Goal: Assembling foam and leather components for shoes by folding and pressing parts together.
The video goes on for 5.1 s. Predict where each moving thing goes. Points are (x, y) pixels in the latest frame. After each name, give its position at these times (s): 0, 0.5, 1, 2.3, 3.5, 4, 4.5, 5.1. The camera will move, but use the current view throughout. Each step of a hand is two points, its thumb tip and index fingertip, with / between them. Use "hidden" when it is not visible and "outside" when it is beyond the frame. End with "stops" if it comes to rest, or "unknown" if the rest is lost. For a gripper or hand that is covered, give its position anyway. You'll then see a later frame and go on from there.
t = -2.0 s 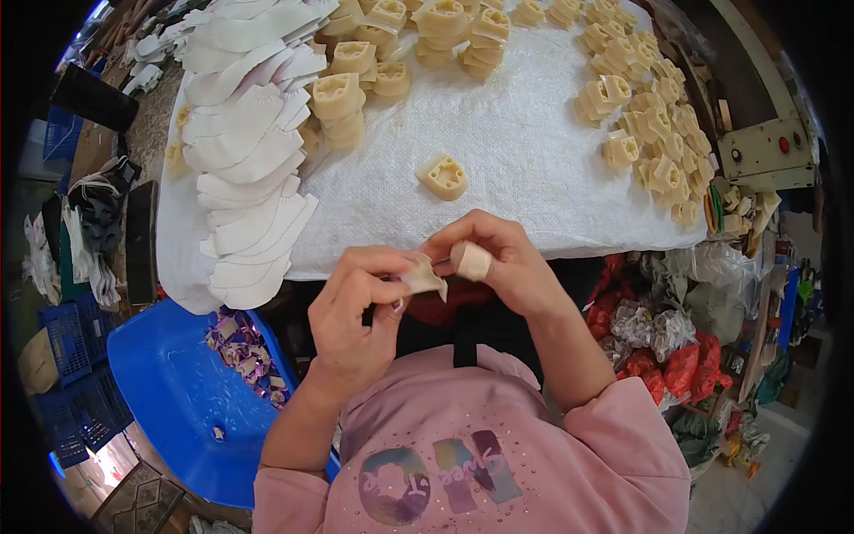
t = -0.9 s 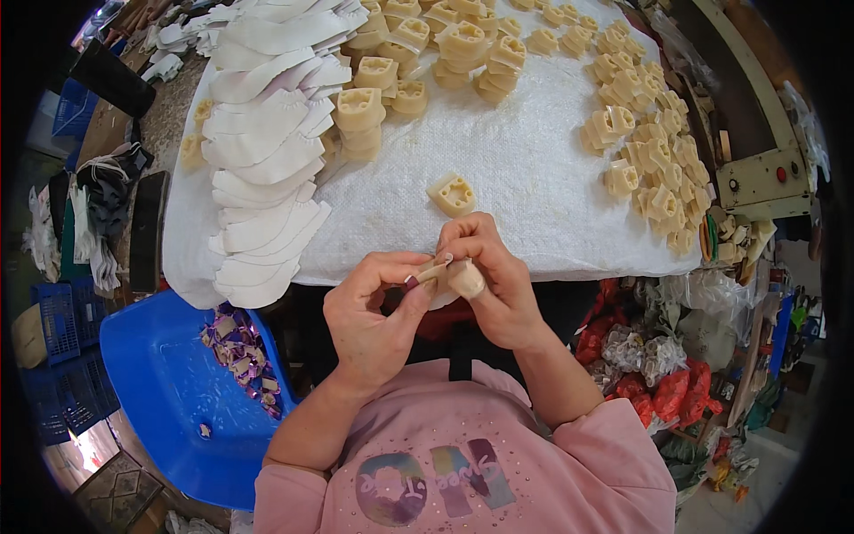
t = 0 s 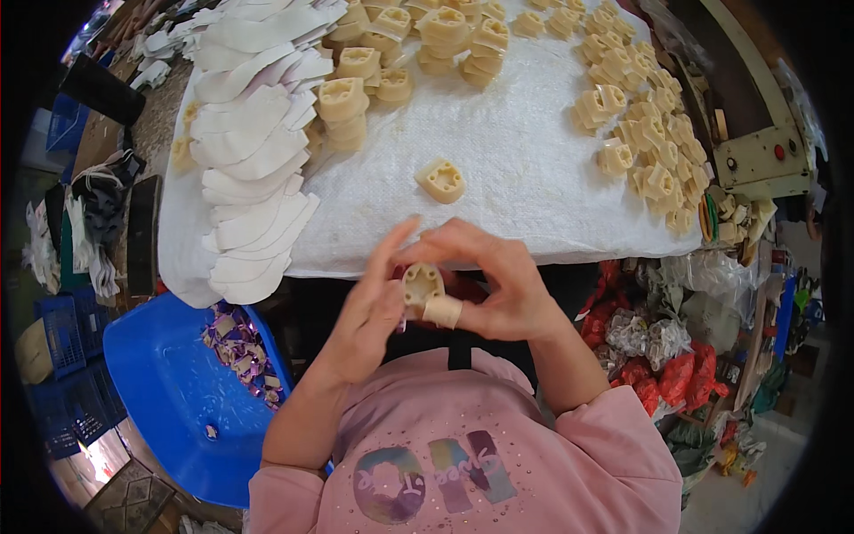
beige plastic shoe heel: (422, 286) (427, 304) (401, 283) (414, 275) (412, 272) (404, 260) (285, 285) hidden
purple and white leather strip: (403, 296) (404, 292) (381, 258) (408, 255) (410, 244) (403, 249) (280, 275) hidden
left hand: (402, 289)/(404, 221) (382, 297)/(397, 215) (377, 268)/(372, 223) (423, 294)/(404, 246) (443, 265)/(398, 256) (406, 280)/(396, 260) (283, 300)/(273, 285) (212, 311)/(199, 300)
right hand: (425, 310)/(417, 242) (416, 249)/(399, 259) (407, 293)/(379, 253) (437, 229)/(428, 243) (430, 255)/(410, 236) (411, 272)/(410, 243) (344, 226)/(334, 192) (283, 142)/(258, 130)

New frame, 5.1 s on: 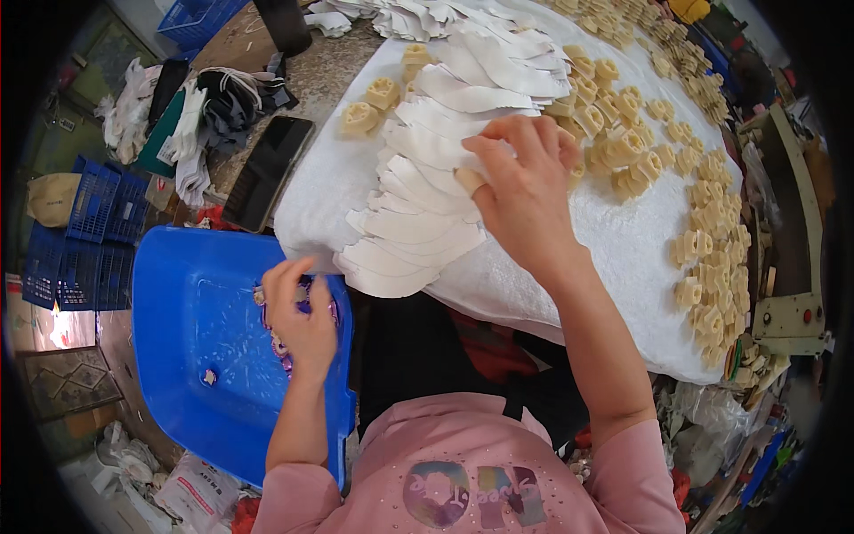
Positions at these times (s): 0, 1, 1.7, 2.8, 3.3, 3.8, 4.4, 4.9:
beige plastic shoe heel: hidden hidden hidden (577, 329) (569, 331) (568, 320) (555, 304) (558, 335)
purple and white leather strip: hidden (433, 138) (534, 300) (509, 293) (517, 308) (526, 305) (528, 316) (536, 324)
left hand: (312, 281)/(303, 263) (411, 179)/(424, 120) (529, 308)/(538, 292) (517, 300)/(543, 290) (526, 314)/(548, 297) (517, 303)/(523, 289) (523, 316)/(531, 298) (549, 339)/(534, 333)
right hand: (486, 176)/(476, 154) (479, 173)/(451, 157) (565, 308)/(568, 286) (555, 335)/(587, 322) (551, 334)/(583, 322) (553, 332)/(573, 323) (545, 323)/(552, 318) (538, 350)/(544, 341)

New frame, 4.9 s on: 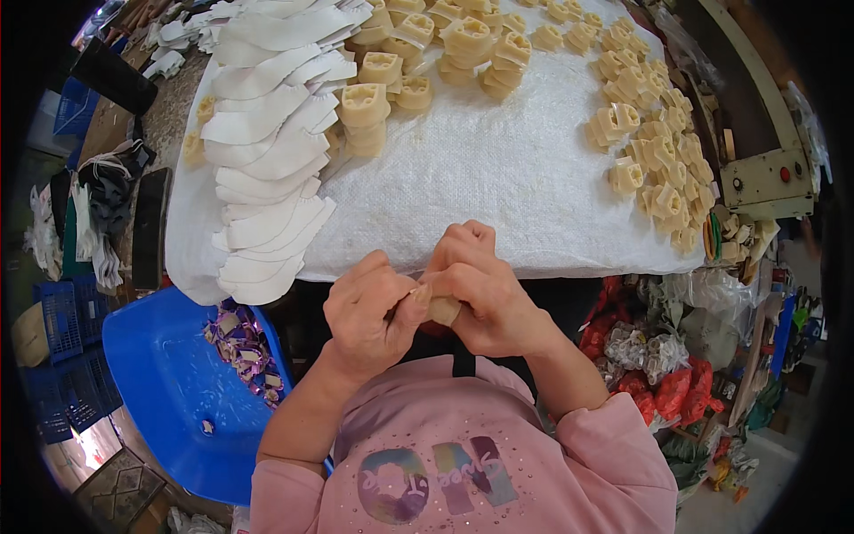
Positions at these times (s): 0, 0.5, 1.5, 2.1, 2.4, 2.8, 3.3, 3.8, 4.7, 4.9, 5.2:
beige plastic shoe heel: (424, 287) (391, 256) (436, 267) (432, 284) (426, 275) (440, 270) (451, 267) (439, 296) (419, 284) (420, 298) (418, 276)
purple and white leather strip: (414, 278) (382, 288) (445, 274) (451, 299) (440, 261) (419, 272) (465, 275) (420, 280) (400, 258) (409, 274) (400, 271)
left hand: (431, 291)/(414, 289) (381, 279)/(386, 273) (421, 287)/(427, 283) (422, 295)/(418, 298) (414, 274)/(407, 261) (436, 277)/(427, 264) (441, 286)/(437, 277) (425, 289)/(441, 233) (398, 276)/(396, 226) (402, 278)/(398, 229) (345, 263)/(395, 208)
right hand: (435, 303)/(427, 294) (430, 300)/(431, 274) (457, 278)/(437, 261) (436, 284)/(424, 250) (451, 266)/(436, 237) (452, 271)/(450, 250) (481, 272)/(461, 225) (436, 311)/(435, 253) (431, 291)/(405, 253) (430, 295)/(404, 261) (443, 270)/(413, 241)

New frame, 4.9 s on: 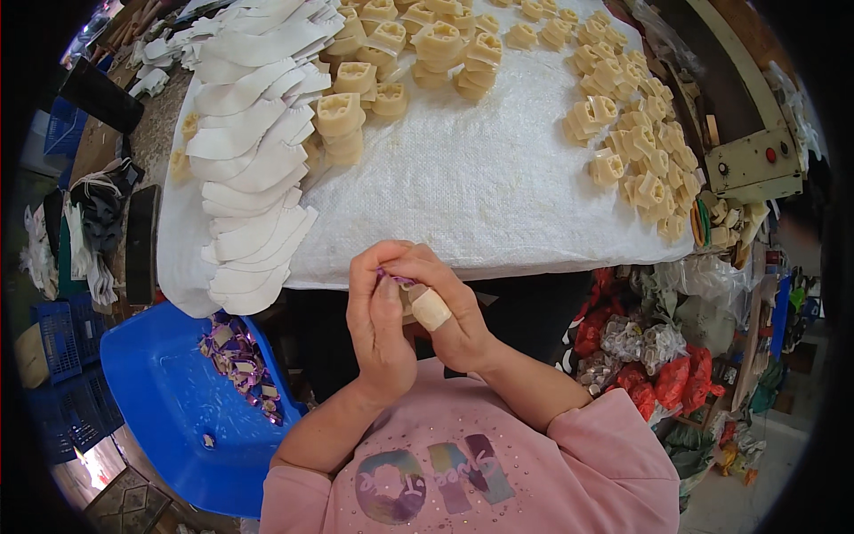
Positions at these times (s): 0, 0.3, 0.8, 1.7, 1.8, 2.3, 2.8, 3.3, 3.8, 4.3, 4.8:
beige plastic shoe heel: (403, 299) (400, 277) (409, 275) (421, 294) (419, 289) (403, 281) (395, 271) (263, 309) hidden hidden hidden
purple and white leather strip: (391, 276) (381, 274) (422, 268) (425, 266) (422, 260) (402, 253) (393, 261) (257, 300) hidden hidden hidden
purple and white leather strip: hidden hidden hidden hidden hidden hidden hidden hidden hidden (207, 146) (243, 136)
left hand: (384, 281)/(379, 233) (327, 268)/(375, 213) (433, 299)/(393, 231) (444, 301)/(415, 269) (442, 292)/(410, 264) (426, 279)/(386, 261) (399, 288)/(389, 268) (258, 320)/(246, 305) (204, 330)/(189, 316) (205, 214)/(190, 189) (240, 185)/(226, 144)
right hand: (412, 296)/(384, 264) (423, 270)/(393, 244) (424, 275)/(424, 257) (435, 267)/(413, 268) (434, 257)/(414, 257) (419, 258)/(399, 248) (400, 283)/(396, 258) (339, 220)/(327, 192) (236, 156)/(227, 141) (232, 146)/(228, 140) (272, 124)/(267, 109)

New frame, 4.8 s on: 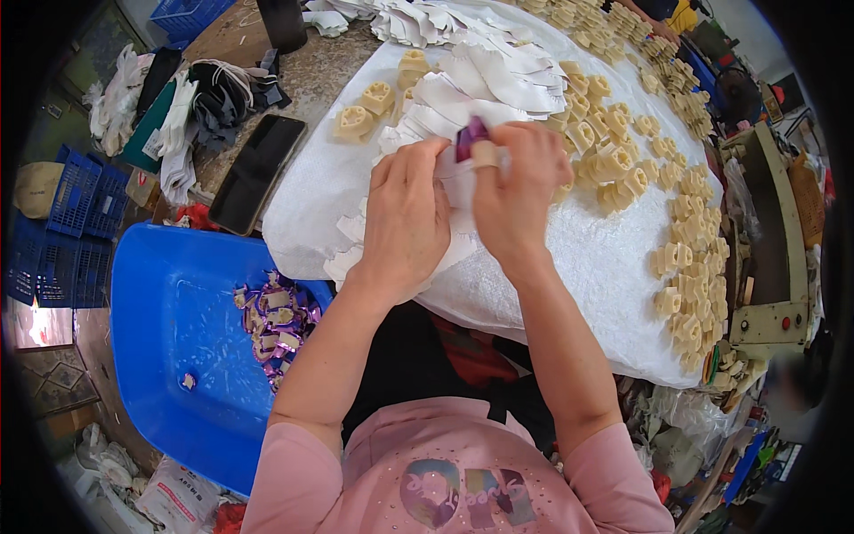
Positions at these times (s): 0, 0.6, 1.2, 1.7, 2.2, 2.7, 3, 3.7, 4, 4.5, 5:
purple and white leather strip: (464, 150) (522, 274) (463, 254) (522, 237) (556, 234) (536, 229) (522, 256) (504, 304) (513, 312) (518, 317) (519, 323)
beige plastic shoe heel: (542, 179) (542, 179) (557, 194) (588, 230) (616, 233) (607, 274) (615, 275) (577, 343) (555, 346) (559, 333) (543, 323)
beige plastic shoe heel: (537, 194) (537, 194) (551, 203) (589, 238) (620, 244) (607, 278) (596, 305) stops
short stack of beige shoe heels: (523, 205) (523, 205) (534, 208) (569, 242) (575, 246) stops
left hand: (434, 186)/(447, 145) (521, 296)/(521, 260) (452, 261)/(467, 253) (512, 242)/(534, 235) (556, 244)/(563, 229) (534, 236)/(544, 224) (512, 259)/(531, 253) (510, 318)/(527, 299) (513, 328)/(534, 306) (518, 330)/(531, 303) (514, 328)/(520, 310)
right hand: (491, 156)/(497, 143) (521, 303)/(537, 274) (524, 222)/(566, 181) (576, 257)/(590, 225) (603, 239)/(616, 224) (603, 288)/(606, 267) (612, 291)/(624, 261) (558, 343)/(584, 334) (540, 341)/(573, 337) (545, 330)/(572, 328) (538, 347)/(541, 332)

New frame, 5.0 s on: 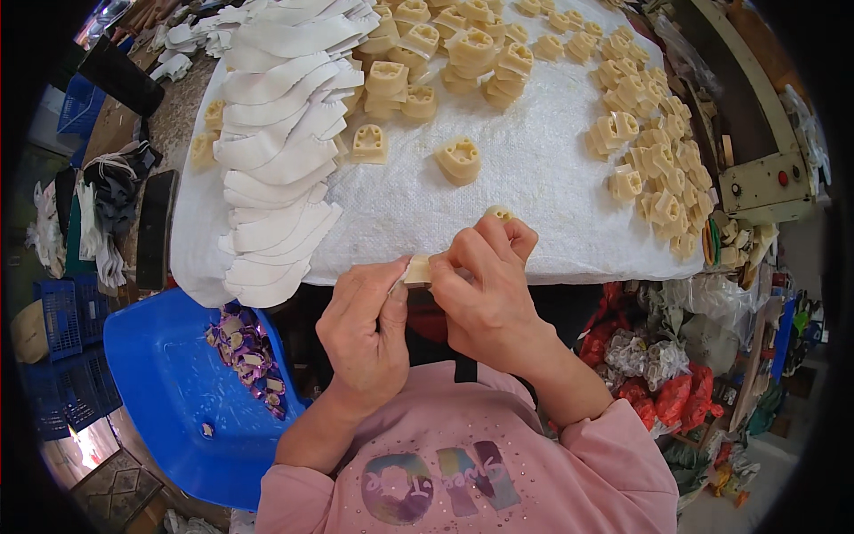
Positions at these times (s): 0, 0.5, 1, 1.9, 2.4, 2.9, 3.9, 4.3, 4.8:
purple and white leather strip: (402, 276) (415, 290) (413, 315) (454, 278) (408, 289) (427, 292) (457, 277) (419, 303) (424, 307)
beige plastic shoe heel: (419, 270) (436, 284) (419, 283) (438, 287) (433, 287) (449, 293) (441, 272) (439, 298) (443, 316)
left hand: (399, 284)/(401, 261) (420, 289)/(416, 273) (423, 298)/(424, 296) (424, 305)/(430, 296) (419, 295)/(413, 280) (433, 301)/(427, 292) (437, 286)/(431, 277) (421, 291)/(437, 237) (406, 302)/(411, 226)
right hand: (451, 293)/(436, 278) (441, 297)/(438, 281) (432, 304)/(429, 288) (478, 289)/(451, 271) (456, 274)/(439, 270) (439, 261)/(423, 247) (462, 279)/(456, 250) (446, 315)/(444, 256) (423, 280)/(405, 289)

